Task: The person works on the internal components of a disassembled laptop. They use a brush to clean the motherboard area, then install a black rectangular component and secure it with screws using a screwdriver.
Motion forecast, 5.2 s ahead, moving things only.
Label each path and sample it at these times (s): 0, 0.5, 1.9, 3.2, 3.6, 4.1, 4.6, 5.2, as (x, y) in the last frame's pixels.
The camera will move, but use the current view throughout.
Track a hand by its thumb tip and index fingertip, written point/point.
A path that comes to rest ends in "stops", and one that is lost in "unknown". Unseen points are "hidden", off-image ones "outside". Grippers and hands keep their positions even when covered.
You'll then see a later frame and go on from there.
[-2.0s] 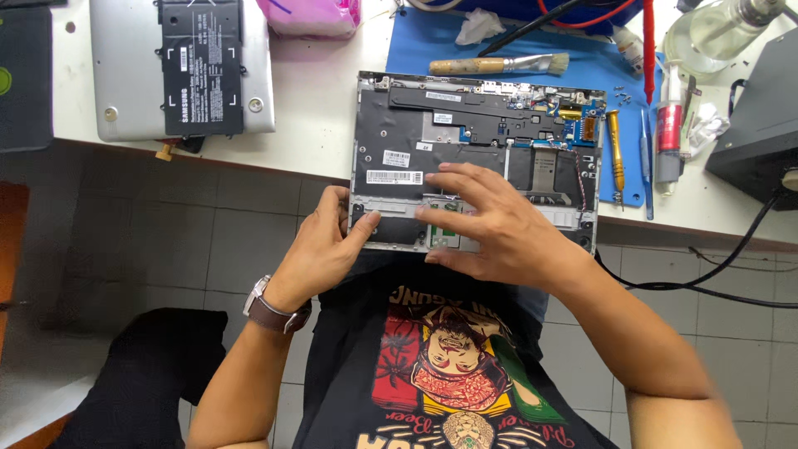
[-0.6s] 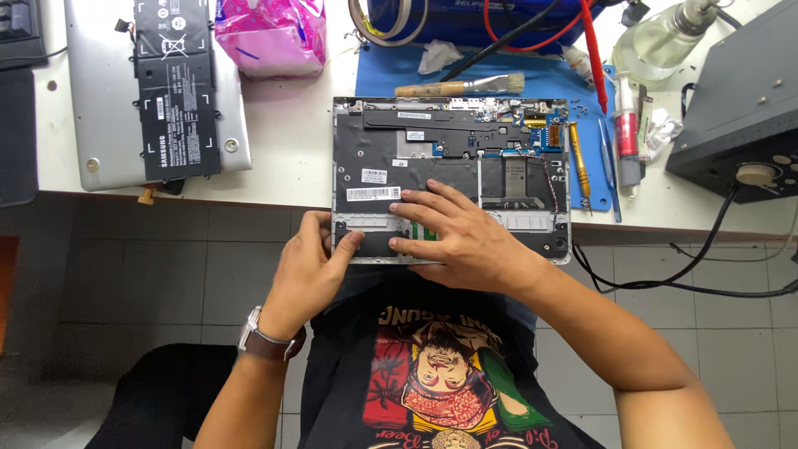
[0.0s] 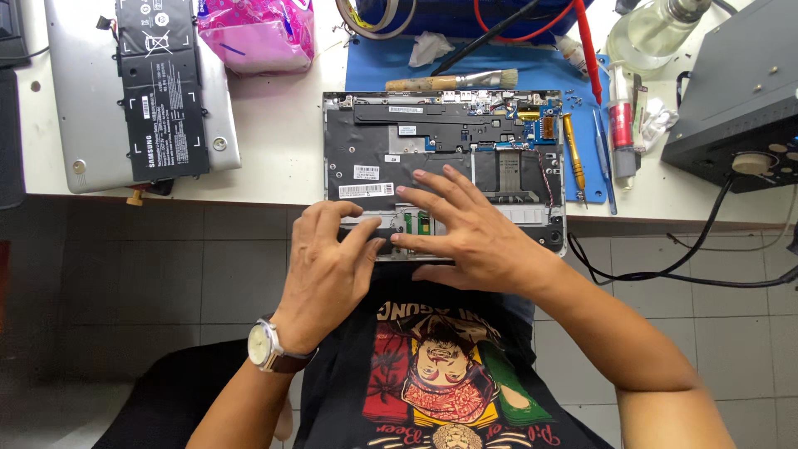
gold precision screwdriver: (574, 156) (574, 156) (616, 134) (658, 93) (655, 96) (661, 97) (666, 116) (673, 119)
left hand: (379, 238)/(376, 221) (388, 240)/(384, 236) (545, 225)/(545, 212) (529, 220)/(529, 193) (519, 217)/(520, 190) (550, 210)/(555, 180) (552, 141)/(561, 117) (562, 130)/(571, 145)
right hand: (412, 274)/(391, 241) (430, 225)/(424, 207) (606, 156)/(639, 107) (629, 104)/(708, 48) (619, 109)/(695, 52) (625, 113)/(708, 52) (631, 125)/(755, 66) (639, 127)/(757, 70)

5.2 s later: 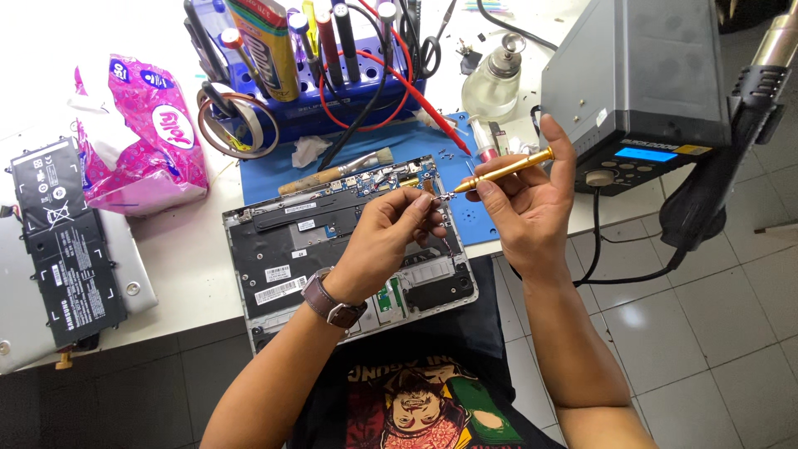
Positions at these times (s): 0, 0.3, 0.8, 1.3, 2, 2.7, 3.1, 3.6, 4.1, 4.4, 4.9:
gold precision screwdriver: (504, 171) (503, 170) (499, 171) (500, 172) (503, 197) (510, 241) (500, 246) (488, 258) (488, 259) (483, 263) (480, 256)
tiny dark screw: (439, 198) (438, 197) (434, 200) (433, 199) (438, 201) (466, 261) (466, 264) hidden hidden hidden hidden
left hand: (426, 196)/(441, 205) (421, 195)/(433, 203) (424, 192)/(433, 201) (419, 190)/(430, 199) (424, 190)/(434, 200) (431, 232)/(432, 244) (444, 248)/(442, 256) (437, 259)/(438, 261) (428, 263)/(424, 261) (435, 272)/(429, 271) (444, 276)/(436, 274)
right hand: (481, 182)/(549, 120) (481, 181)/(549, 117) (478, 183)/(543, 118) (480, 183)/(549, 119) (473, 202)/(566, 159) (492, 256)/(529, 197) (484, 261)/(507, 209) (488, 267)/(482, 228) (479, 265)/(476, 230) (476, 268)/(471, 236) (474, 264)/(465, 225)

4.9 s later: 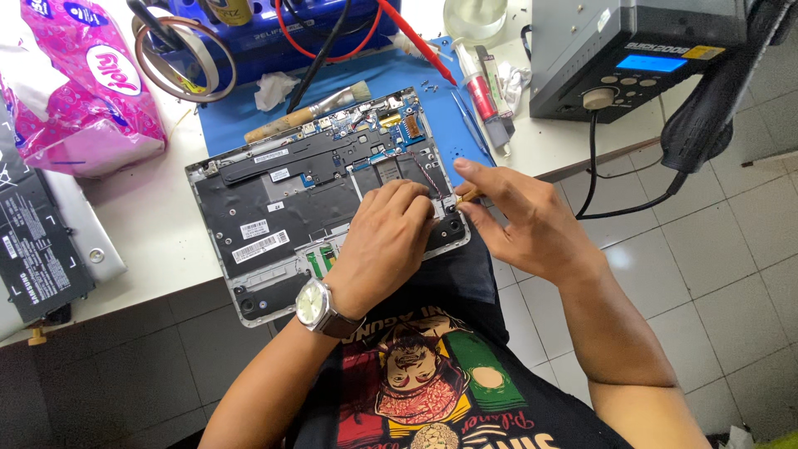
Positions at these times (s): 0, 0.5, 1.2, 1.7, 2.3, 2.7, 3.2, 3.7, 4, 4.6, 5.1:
gold precision screwdriver: (470, 195) (469, 196) (473, 197) (475, 194) (465, 194) (468, 198) (469, 197) (474, 194) (496, 180) (487, 183) (485, 181)
left hand: (433, 221)/(425, 220) (431, 230)/(422, 223) (423, 227)/(418, 224) (428, 227)/(415, 226) (425, 225)/(415, 225) (426, 224)/(417, 225) (426, 222)/(416, 222) (423, 221)/(414, 221) (412, 225)/(414, 222) stops
right hand: (464, 205)/(453, 159) (462, 206)/(451, 162) (461, 208)/(455, 164) (461, 202)/(456, 155) (461, 206)/(452, 166) (460, 209)/(452, 173) (459, 206)/(456, 177) (458, 200)/(461, 151) (472, 194)/(534, 122) (458, 202)/(526, 120) (455, 198)/(527, 117)

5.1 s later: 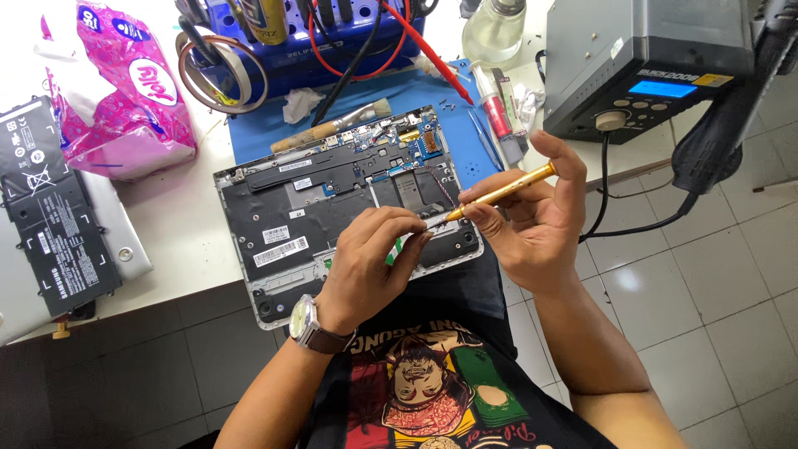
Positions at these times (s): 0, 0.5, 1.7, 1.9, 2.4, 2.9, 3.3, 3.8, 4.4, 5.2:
gold precision screwdriver: (501, 193) (494, 192) (420, 258) (413, 259) (416, 256) (416, 260) (414, 261) (416, 257) (418, 260) (420, 254)
left hand: (424, 233)/(426, 229) (426, 239)/(418, 221) (397, 276)/(394, 235) (385, 298)/(372, 227) (387, 286)/(371, 232) (387, 280)/(370, 229) (385, 282)/(368, 226) (386, 277)/(371, 224) (392, 282)/(377, 225) (400, 286)/(381, 224)
right hand: (471, 209)/(544, 134) (461, 206)/(524, 139) (418, 264)/(395, 235) (415, 265)/(391, 246) (412, 262)/(391, 231) (413, 264)/(386, 237) (412, 270)/(388, 238) (407, 270)/(390, 235) (407, 268)/(387, 241) (406, 265)/(393, 233)

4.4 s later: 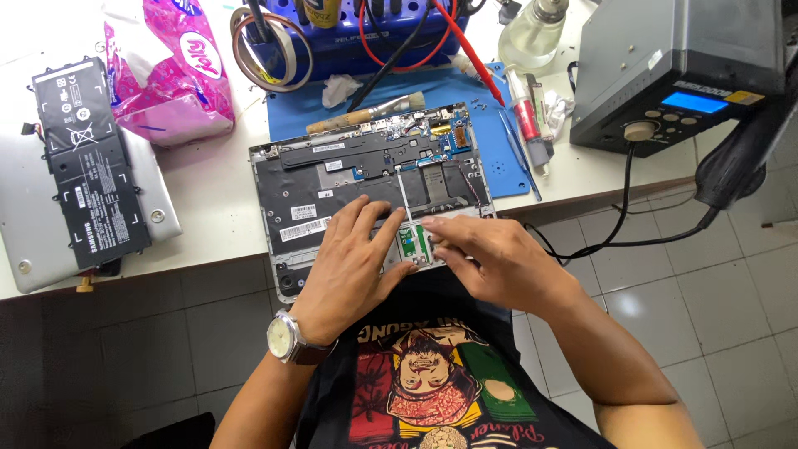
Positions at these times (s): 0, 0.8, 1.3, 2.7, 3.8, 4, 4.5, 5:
gold precision screwdriver: (445, 244) (446, 240) (439, 246) (537, 149) (521, 104) (522, 102) (535, 108) (521, 112)
tiny dark screw: hidden hidden hidden hidden hidden hidden (474, 118) (449, 139)
left hand: (411, 269)/(402, 212) (419, 274)/(405, 212) (416, 263)/(405, 206) (421, 227)/(422, 178) (444, 214)/(449, 159) (446, 213)/(449, 159) (437, 191)/(443, 145) (435, 130)/(460, 140)
right hand: (432, 252)/(418, 222) (430, 251)/(423, 216) (435, 252)/(422, 232) (517, 154)/(586, 117) (505, 114)/(538, 78) (507, 112)/(538, 75) (518, 113)/(572, 71) (511, 112)/(557, 69)

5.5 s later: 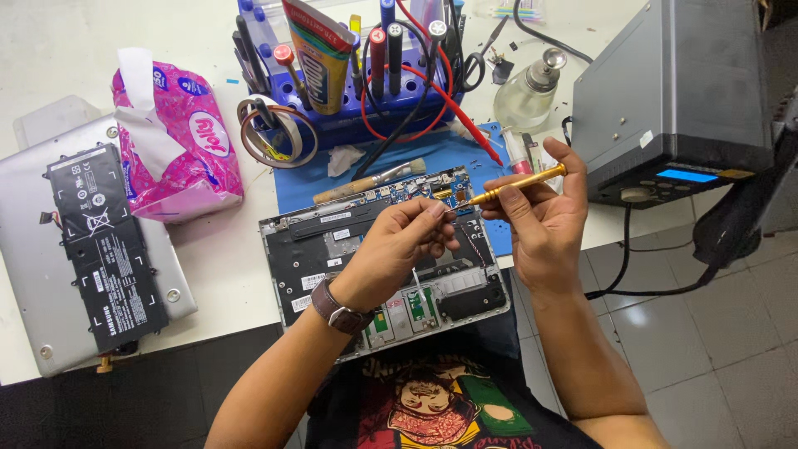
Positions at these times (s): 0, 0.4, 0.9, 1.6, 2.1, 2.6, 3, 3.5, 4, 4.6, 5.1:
gold precision screwdriver: (517, 185) (517, 189) (511, 187) (502, 193) (491, 199) (455, 209) (427, 220) (368, 298) (353, 328) (354, 336) hidden
tiny dark screw: (451, 211) (449, 213) (435, 213) (427, 217) (418, 223) (387, 235) (354, 255) (327, 327) (333, 342) hidden hidden
left hand: (438, 205)/(453, 217) (438, 213)/(446, 218) (422, 207)/(429, 212) (416, 214)/(426, 218) (410, 224)/(418, 233) (382, 237)/(389, 244) (343, 250)/(355, 254) (295, 279)/(310, 283) (314, 279)/(318, 279) (302, 292)/(314, 293) (275, 292)/(295, 288)
right hand: (511, 188)/(550, 145) (508, 191)/(548, 146) (497, 189)/(548, 143) (486, 197)/(538, 150) (473, 203)/(522, 157) (435, 216)/(484, 165) (411, 225)/(453, 175) (357, 314)/(355, 277) (357, 338)/(336, 317) (359, 343)/(336, 327) (350, 358)/(323, 358)

